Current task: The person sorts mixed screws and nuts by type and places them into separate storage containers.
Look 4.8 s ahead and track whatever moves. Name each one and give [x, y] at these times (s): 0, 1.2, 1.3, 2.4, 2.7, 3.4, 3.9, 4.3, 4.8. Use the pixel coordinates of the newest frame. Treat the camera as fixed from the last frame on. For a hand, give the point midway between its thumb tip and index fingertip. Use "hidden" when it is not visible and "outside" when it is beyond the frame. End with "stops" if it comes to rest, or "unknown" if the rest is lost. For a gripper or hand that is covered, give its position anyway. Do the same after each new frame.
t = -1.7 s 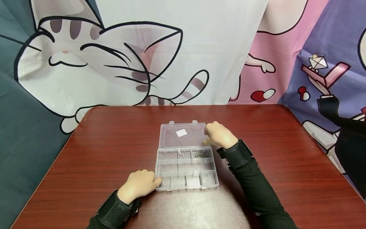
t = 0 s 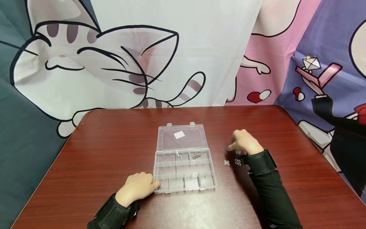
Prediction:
right hand: [226, 148] [231, 148] [232, 148] [231, 144] [231, 143] [219, 135] [203, 136] [195, 140] [187, 142]

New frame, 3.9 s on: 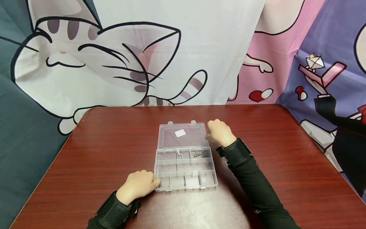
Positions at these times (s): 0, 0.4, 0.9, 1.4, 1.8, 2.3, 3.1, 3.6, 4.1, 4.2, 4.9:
right hand: [205, 135] [197, 138] [188, 140] [179, 145] [177, 149] [175, 145] [180, 143] [194, 139] [207, 138] [210, 139] [229, 140]

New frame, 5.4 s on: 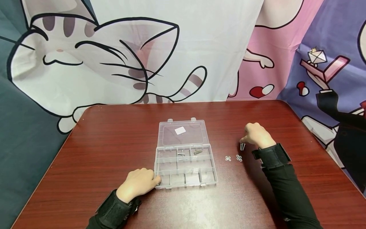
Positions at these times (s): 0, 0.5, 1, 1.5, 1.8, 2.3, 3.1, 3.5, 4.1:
right hand: [239, 140] [242, 143] [244, 145] [246, 146] [244, 144] [239, 140] [217, 138] [207, 137] [196, 138]

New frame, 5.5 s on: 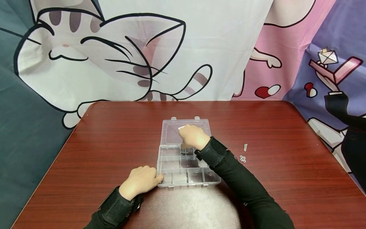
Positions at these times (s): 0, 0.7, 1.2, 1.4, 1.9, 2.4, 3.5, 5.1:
right hand: [180, 144] [179, 145] [190, 138] [196, 136] [214, 136] [228, 136] [245, 145] [238, 137]

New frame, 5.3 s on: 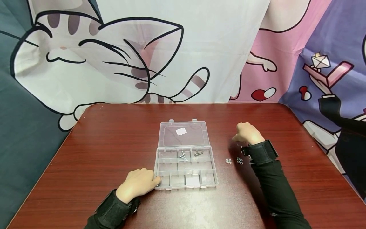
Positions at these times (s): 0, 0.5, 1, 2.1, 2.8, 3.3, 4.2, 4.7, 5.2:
right hand: [233, 139] [224, 137] [213, 136] [191, 140] [178, 147] [177, 146] [185, 144] [197, 140] [208, 140]

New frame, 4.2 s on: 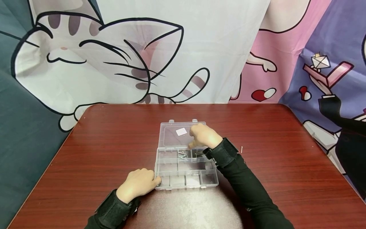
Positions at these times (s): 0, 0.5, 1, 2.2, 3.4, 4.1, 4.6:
right hand: [186, 144] [197, 140] [209, 141] [231, 141] [239, 148] [239, 148] [237, 145]

